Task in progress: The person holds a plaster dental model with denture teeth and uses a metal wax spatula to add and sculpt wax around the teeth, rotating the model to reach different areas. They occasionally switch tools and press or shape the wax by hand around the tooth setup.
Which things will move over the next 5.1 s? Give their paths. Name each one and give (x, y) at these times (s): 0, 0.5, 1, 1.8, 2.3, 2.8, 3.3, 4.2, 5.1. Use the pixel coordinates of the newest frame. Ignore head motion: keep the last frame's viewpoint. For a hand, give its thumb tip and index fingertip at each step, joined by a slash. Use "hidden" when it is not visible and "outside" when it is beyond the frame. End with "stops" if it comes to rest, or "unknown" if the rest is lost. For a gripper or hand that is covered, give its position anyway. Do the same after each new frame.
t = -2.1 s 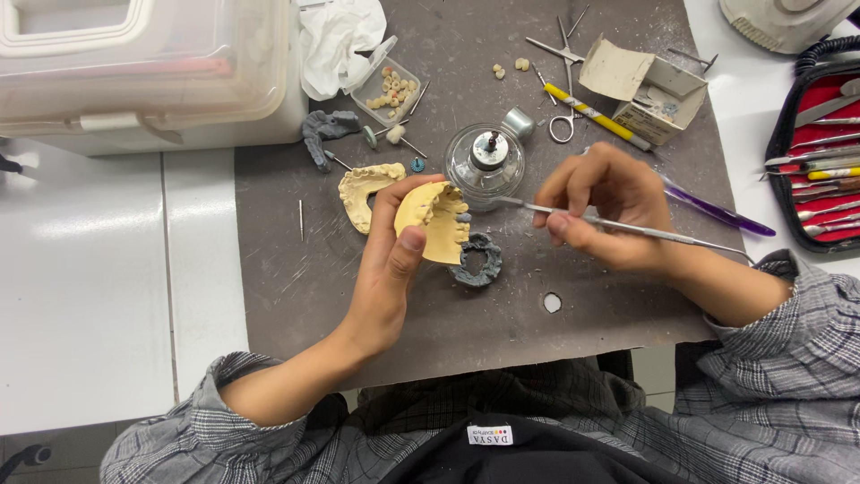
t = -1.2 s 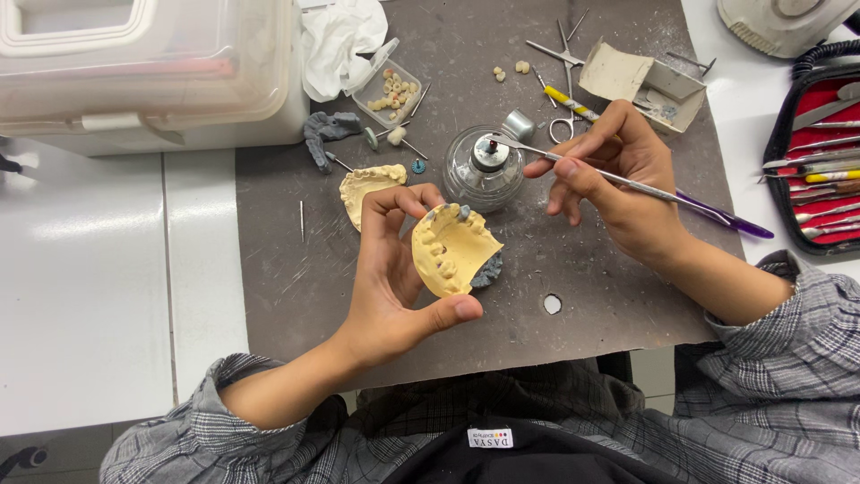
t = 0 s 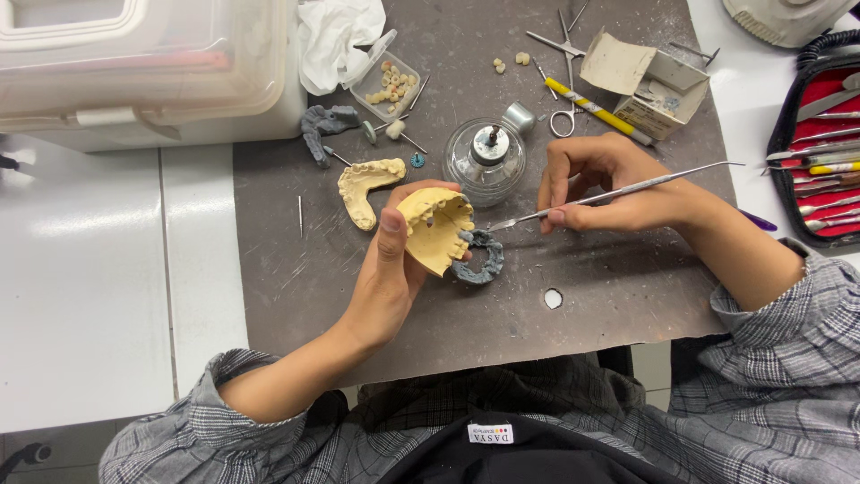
yellow plaster upper dental model with blue wax teeth: (435, 230) (440, 234) (441, 232) (433, 227) (446, 237) (463, 257) stops
metal wax spatula: (615, 194) (605, 192) (593, 187) (584, 181) (618, 128) (654, 225) (633, 273) stops
left hand: (380, 213)/(451, 189) (393, 222)/(452, 195) (396, 222)/(453, 194) (384, 216)/(447, 191) (419, 239)/(454, 195) (480, 283)/(461, 222) stops
right hand: (553, 219)/(569, 207) (549, 223)/(558, 213) (540, 213)/(549, 208) (543, 209)/(550, 198) (588, 129)/(597, 116) (576, 252)/(588, 239) (543, 275)/(559, 267) (541, 277)/(552, 268) (540, 278)/(548, 269)

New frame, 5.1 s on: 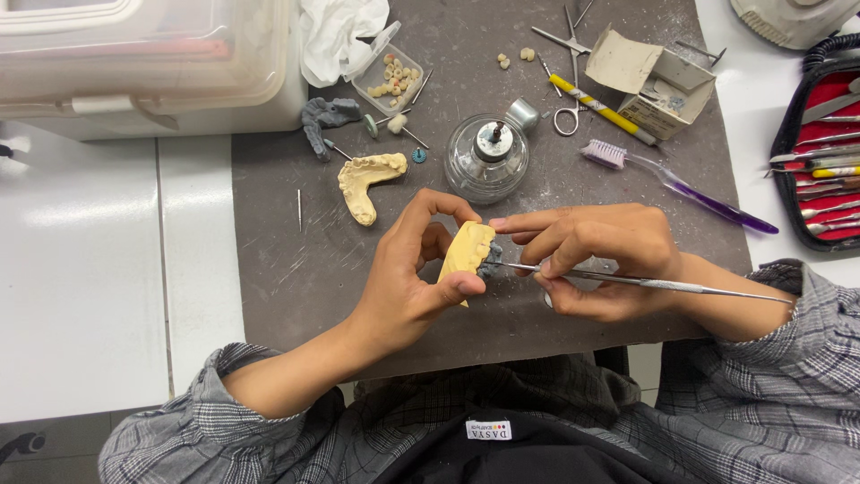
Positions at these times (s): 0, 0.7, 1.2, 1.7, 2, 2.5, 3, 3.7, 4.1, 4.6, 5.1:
yellow plaster upper dental model with blue wax teeth: (466, 257) (463, 251) (464, 247) (479, 244) (484, 245) (484, 247) (481, 245) (474, 243) stops
metal wax spatula: (634, 281) (638, 279) (635, 281) (681, 290) (677, 300) (663, 302) (665, 293) (641, 295) (633, 298) stops
left hand: (485, 287)/(464, 222) (454, 262)/(474, 216) (453, 260)/(476, 212) (472, 271)/(492, 202) (487, 291)/(487, 202) (492, 300)/(485, 200) (483, 288)/(483, 198) (469, 262)/(478, 198) (470, 264)/(476, 197) (449, 245)/(480, 196) (432, 221)/(484, 195)
right hand: (541, 278)/(550, 270) (554, 277)/(563, 272) (550, 276)/(561, 267) (578, 261)/(603, 257) (574, 259)/(595, 270) (560, 254)/(602, 276) (561, 257)/(582, 265) (557, 260)/(585, 271) (553, 264)/(590, 278) (558, 266)/(591, 277) (565, 268)/(596, 279)

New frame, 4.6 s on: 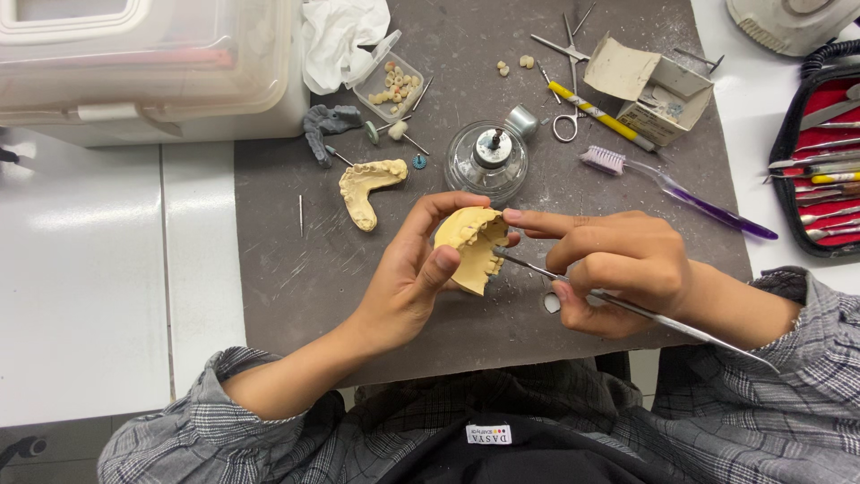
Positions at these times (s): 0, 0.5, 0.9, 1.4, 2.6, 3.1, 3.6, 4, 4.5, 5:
yellow plaster upper dental model with blue wax teeth: (470, 249) (468, 247) (473, 250) (473, 248) (473, 249) (470, 251) (469, 249) (467, 249) (466, 247) (454, 242)
metal wax spatula: (632, 307) (632, 308) (666, 298) (651, 305) (647, 301) (636, 301) (627, 307) (623, 310) (619, 317) hidden
left hand: (448, 253)/(479, 203) (431, 230)/(483, 202) (430, 219)/(490, 206) (432, 215)/(488, 204) (463, 286)/(478, 203) (454, 262)/(477, 202) (447, 254)/(476, 203) (445, 248)/(476, 203) (429, 227)/(479, 201) (406, 196)/(477, 196)
right hand: (557, 273)/(589, 284) (563, 274)/(595, 286) (577, 265)/(601, 276) (562, 267)/(581, 275) (557, 263)/(579, 274) (553, 267)/(574, 275) (552, 272)/(582, 281) (552, 279)/(584, 285) (554, 288)/(588, 295) (628, 264)/(644, 246)

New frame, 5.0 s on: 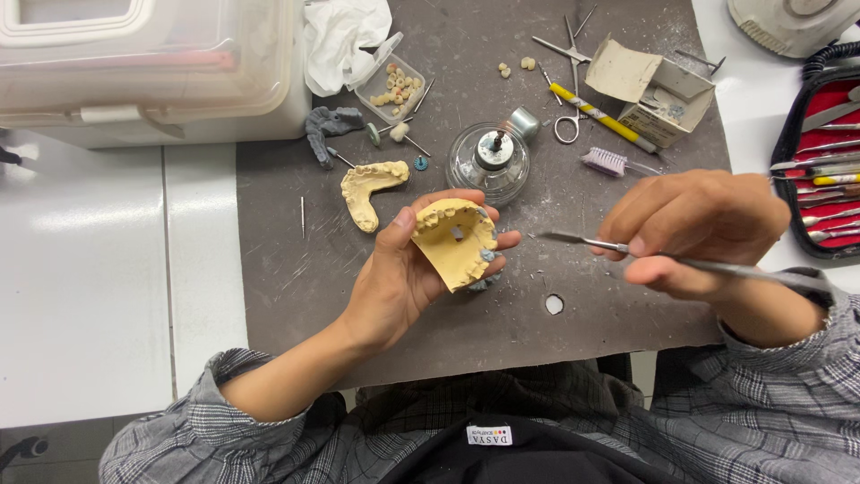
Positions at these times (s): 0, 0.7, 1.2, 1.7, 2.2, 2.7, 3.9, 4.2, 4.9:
yellow plaster upper dental model with blue wax teeth: (454, 243) (454, 244) (460, 244) (473, 262) (479, 274) (476, 272) (470, 270) (476, 271) (477, 266)
yellow-handled carving knife: (597, 116) (597, 116) (602, 110) (757, 95) (701, 326) (656, 368) (615, 367) (622, 362) (636, 360)
left hand: (406, 198)/(478, 197) (410, 197)/(466, 196) (476, 298)/(473, 201) (490, 325)/(483, 221) (501, 338)/(480, 230) (507, 331)/(473, 227) (505, 317)/(462, 229) (503, 327)/(477, 229) (501, 322)/(486, 228)
right hand: (629, 266)/(645, 247) (591, 272)/(640, 256) (622, 141)/(632, 121) (696, 120)/(697, 97) (568, 325)/(601, 292) (548, 327)/(557, 328) (523, 313)/(566, 324) (523, 306)/(561, 320) (537, 317)/(553, 313)

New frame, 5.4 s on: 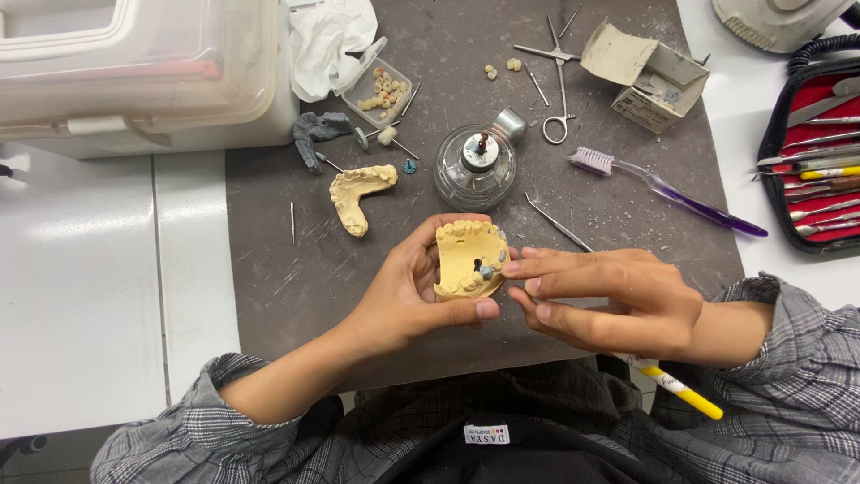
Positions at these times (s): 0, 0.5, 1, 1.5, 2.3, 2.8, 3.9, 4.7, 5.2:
yellow plaster upper dental model with blue wax teeth: (470, 261) (468, 261) (469, 261) (469, 265) (470, 280) (464, 275) stops
yellow-handled carving knife: (618, 352) (607, 352) (614, 350) (618, 354) (611, 374) (590, 368) (613, 353) (602, 343) (605, 341)
left hand: (487, 313)/(487, 225) (488, 311)/(483, 224) (486, 305)/(483, 225) (487, 309)/(488, 230) (497, 339)/(471, 238) (495, 329)/(459, 236) (495, 338)/(478, 237) stops
right hand: (522, 302)/(538, 304) (525, 311)/(538, 307) (533, 313)/(530, 306) (537, 318)/(536, 311) (519, 325)/(548, 324) (513, 314)/(553, 325) (528, 333)/(531, 319) (512, 320)/(531, 314) (512, 322)/(534, 313)

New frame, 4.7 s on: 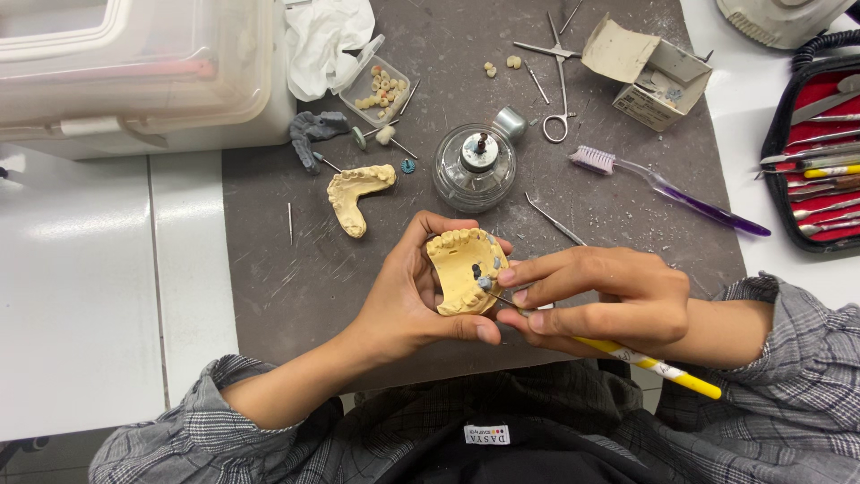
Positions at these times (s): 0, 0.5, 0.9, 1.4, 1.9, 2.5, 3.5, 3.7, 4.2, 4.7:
yellow plaster upper dental model with blue wax teeth: (466, 272) (467, 273) (467, 272) (467, 270) (463, 270) (464, 266) (461, 267) (467, 264) (463, 276) (437, 278)
yellow-handled carving knife: (603, 346) (607, 344) (606, 336) (604, 341) (607, 317) (604, 332) (608, 313) (634, 302) (681, 248) (667, 218)
left hand: (491, 334)/(473, 233) (492, 338)/(471, 237) (491, 330)/(471, 235) (491, 331)/(470, 234) (493, 329)/(466, 233) (491, 321)/(466, 229) (490, 323)/(465, 229) (456, 299)/(484, 234) (424, 279)/(487, 245) (382, 221)/(468, 265)
right hand: (512, 322)/(531, 316) (512, 323)/(534, 315) (518, 325)/(537, 317) (514, 317)/(529, 311) (514, 319)/(539, 301) (506, 312)/(524, 304) (521, 321)/(543, 303) (543, 311)/(570, 281) (561, 234)/(596, 220) (553, 241)/(585, 223)

